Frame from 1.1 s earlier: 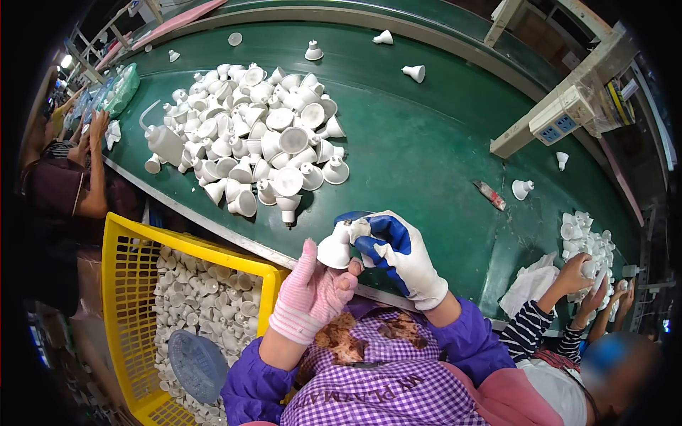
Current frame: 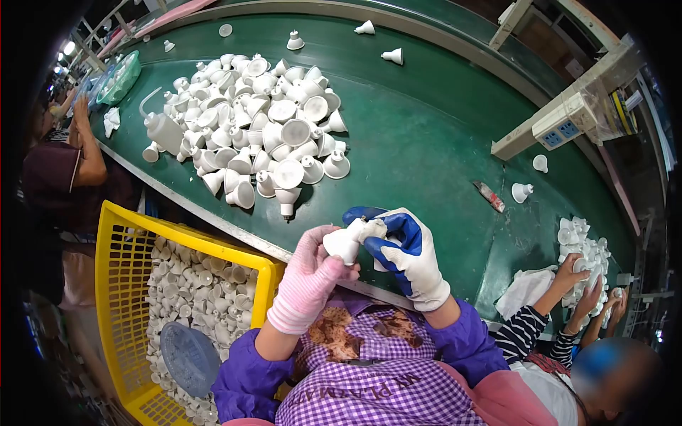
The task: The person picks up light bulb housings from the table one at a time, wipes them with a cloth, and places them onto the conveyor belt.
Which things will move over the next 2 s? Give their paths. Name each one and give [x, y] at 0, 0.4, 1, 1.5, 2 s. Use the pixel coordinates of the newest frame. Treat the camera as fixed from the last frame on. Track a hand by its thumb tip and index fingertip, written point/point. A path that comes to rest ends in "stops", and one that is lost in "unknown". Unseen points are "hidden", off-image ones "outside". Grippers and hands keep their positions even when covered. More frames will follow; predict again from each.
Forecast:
white light bulb housing: [342, 244] [342, 236] [346, 229] [430, 68] [430, 68]
small white wiping cloth: [372, 229] [369, 227] [372, 219] [403, 174] [365, 228]
white light bulb housing: [288, 175] [288, 175] [288, 175] [288, 175] [320, 233]
left hand: [334, 254]/[342, 231] [337, 258]/[330, 232] [355, 262]/[332, 218] [301, 212]/[277, 195] [300, 215]/[325, 210]
right hand: [371, 243]/[374, 226] [368, 241]/[371, 227] [370, 226]/[375, 215] [405, 175]/[403, 167] [369, 237]/[365, 220]

